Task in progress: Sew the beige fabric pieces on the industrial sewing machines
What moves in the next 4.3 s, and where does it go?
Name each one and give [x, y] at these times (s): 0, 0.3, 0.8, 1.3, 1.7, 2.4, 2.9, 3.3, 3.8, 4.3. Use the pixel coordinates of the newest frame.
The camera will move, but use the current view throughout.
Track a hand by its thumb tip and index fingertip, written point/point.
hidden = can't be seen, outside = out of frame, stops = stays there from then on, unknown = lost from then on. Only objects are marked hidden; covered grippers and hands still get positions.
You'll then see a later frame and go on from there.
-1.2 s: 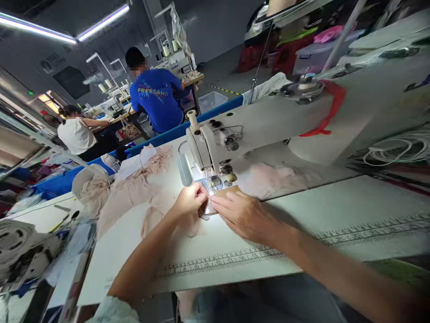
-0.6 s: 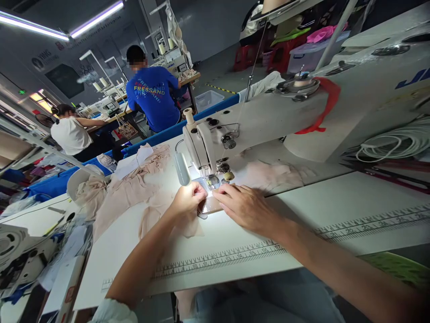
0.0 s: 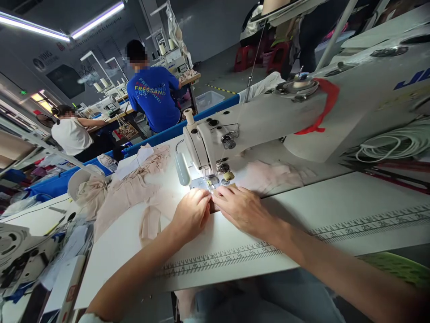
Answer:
beige sewn fabric piece: [161, 223] [160, 225] [161, 223] [161, 222] [161, 221] [180, 223] outside [210, 310] hidden hidden
left hand: [206, 203]/[213, 201] [206, 210]/[213, 202] [208, 202]/[213, 196] [210, 203]/[213, 199] [209, 199]/[212, 197] [182, 193]/[180, 195] outside [177, 289]/[176, 290] [281, 294]/[294, 276] [252, 167]/[251, 169]
right hand: [223, 203]/[220, 204] [224, 199]/[217, 198] [234, 188]/[225, 190] [225, 174]/[229, 183] [225, 177]/[231, 187] [187, 282]/[180, 228] outside [247, 285]/[245, 284] [272, 175]/[269, 178] [265, 170]/[265, 172]

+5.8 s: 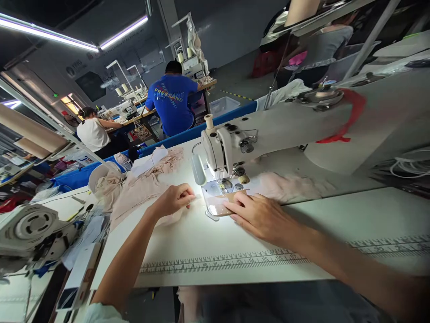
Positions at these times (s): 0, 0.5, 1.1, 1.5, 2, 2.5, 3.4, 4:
small pale beige fabric piece: [220, 205] [223, 207] [224, 206] [224, 205] [225, 201] [224, 197] [223, 195] [216, 204]
sheer beige fabric panel: [171, 214] [181, 222] [179, 221] [177, 222] [177, 224] [178, 224] [179, 220] [180, 233]
left hand: [193, 198]/[190, 202] [218, 199]/[216, 201] [219, 199]/[216, 201] [218, 199]/[221, 201] [220, 210]/[226, 201] [221, 204]/[224, 194] [220, 202]/[225, 195] [197, 193]/[194, 202]
right hand: [234, 212]/[229, 210] [231, 212]/[227, 210] [240, 205]/[237, 210] [233, 208]/[235, 212] [239, 197]/[234, 199] [243, 196]/[238, 197] [239, 177]/[246, 190] [212, 209]/[222, 206]

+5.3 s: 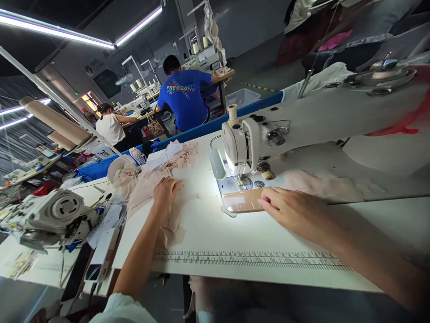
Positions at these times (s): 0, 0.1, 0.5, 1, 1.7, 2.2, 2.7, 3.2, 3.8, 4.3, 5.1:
small pale beige fabric piece: [212, 206] [212, 206] [212, 206] [233, 205] [243, 205] [242, 205] [243, 204] [243, 195] [243, 194] [243, 194] [220, 228]
sheer beige fabric panel: [172, 224] [172, 224] [172, 224] [172, 224] [213, 232] [214, 232] hidden hidden hidden hidden [204, 239]
sheer beige fabric panel: [155, 188] [155, 189] [155, 190] [179, 218] [180, 217] [180, 218] [181, 219] [180, 219] [180, 217] [180, 218] [189, 230]
left hand: [175, 184]/[178, 186] [176, 185]/[178, 185] [174, 182]/[175, 184] [217, 202]/[215, 209] [231, 197]/[230, 198] [231, 196]/[231, 198] [241, 213]/[247, 205] [242, 202]/[243, 200] [241, 202]/[243, 199] [239, 200]/[242, 197] [207, 212]/[203, 215]
right hand: [264, 198]/[275, 208] [268, 198]/[279, 209] [270, 199]/[271, 209] [254, 216]/[243, 210] [265, 210]/[249, 206] [260, 209]/[249, 207] [260, 208]/[246, 204] [271, 194]/[260, 193] [261, 179]/[264, 188] [262, 178]/[272, 191] [220, 268]/[217, 257]

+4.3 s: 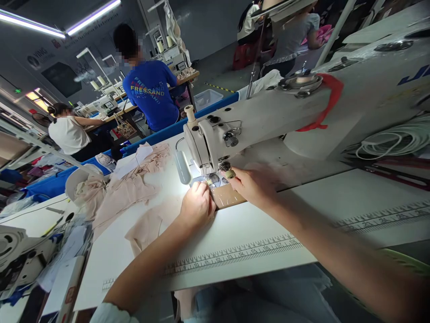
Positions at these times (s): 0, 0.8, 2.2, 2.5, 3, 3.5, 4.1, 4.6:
small pale beige fabric piece: [212, 190] [194, 228] hidden hidden hidden hidden hidden hidden
sheer beige fabric panel: [153, 227] [163, 239] hidden hidden hidden hidden hidden hidden
left hand: [209, 197]/[212, 194] [181, 215]/[177, 219] outside [250, 187]/[252, 177] [241, 173]/[244, 168] [244, 172]/[246, 176] [162, 194]/[164, 190] [141, 192]/[142, 195]
right hand: [226, 173]/[235, 184] [196, 272]/[192, 261] [283, 188]/[275, 187] [262, 169]/[262, 174] [264, 169]/[266, 174] [267, 172]/[268, 176] [266, 170]/[268, 172] [268, 170]/[262, 169]

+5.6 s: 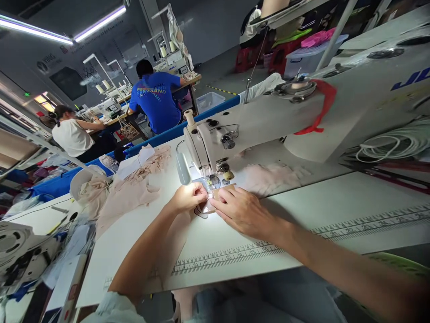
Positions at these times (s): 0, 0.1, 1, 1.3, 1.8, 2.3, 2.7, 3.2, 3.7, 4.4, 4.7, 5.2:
small pale beige fabric piece: [210, 205] [210, 205] [211, 203] [213, 202] [212, 194] [212, 192] [210, 192] [206, 195] [196, 203] [186, 216] stops
sheer beige fabric panel: [171, 242] [172, 242] [171, 241] [169, 242] [172, 232] [172, 229] [173, 228] [173, 232] [173, 240] [148, 253] stops
left hand: [205, 197]/[203, 198] [205, 197]/[203, 198] [204, 193]/[206, 196] [211, 214]/[217, 204] [210, 201]/[214, 193] [210, 200]/[214, 193] [210, 199]/[213, 192] [197, 192]/[199, 190] [181, 200]/[181, 208] [151, 204]/[153, 202] [151, 196]/[156, 194] [156, 192]/[159, 195]
right hand: [218, 207]/[216, 206] [220, 206]/[215, 205] [223, 203]/[223, 208] [223, 205]/[220, 206] [230, 187]/[224, 188] [227, 180]/[227, 186] [226, 177]/[232, 188] [226, 183]/[229, 190] [193, 198]/[198, 198] [216, 196]/[217, 203] [220, 195]/[221, 200] [231, 196]/[229, 202]

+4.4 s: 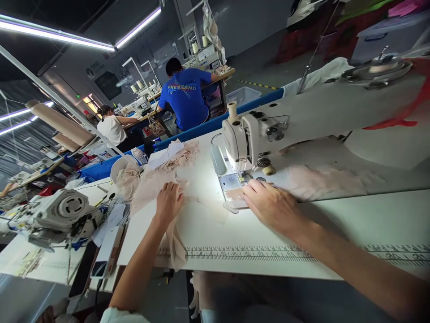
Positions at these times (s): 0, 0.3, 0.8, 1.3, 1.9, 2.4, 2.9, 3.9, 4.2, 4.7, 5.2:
small pale beige fabric piece: [216, 206] [216, 206] [216, 206] [216, 206] [242, 200] [246, 200] [244, 200] [246, 191] [246, 191] [245, 189] [240, 197]
sheer beige fabric panel: [175, 237] [175, 237] [175, 237] [175, 237] [216, 224] [218, 224] [218, 222] hidden hidden hidden hidden
sheer beige fabric panel: [153, 188] [155, 189] [159, 190] [155, 195] [186, 213] [187, 214] [186, 215] [189, 210] stops
left hand: [179, 194]/[181, 193] [179, 187]/[184, 186] [184, 184]/[187, 187] [175, 180]/[175, 184] [235, 193]/[234, 195] [235, 196]/[234, 197] [233, 193]/[234, 195] [243, 200]/[247, 193] [243, 200]/[247, 195] [241, 197]/[247, 192] [228, 183]/[233, 181]
right hand: [250, 194]/[250, 201] [255, 194]/[255, 199] [269, 196]/[266, 202] [257, 217]/[247, 214] [256, 209]/[248, 207] [266, 206]/[254, 204] [261, 205]/[252, 204] [278, 193]/[260, 192] [265, 178]/[263, 183] [264, 176]/[270, 187] [256, 190]/[254, 193]

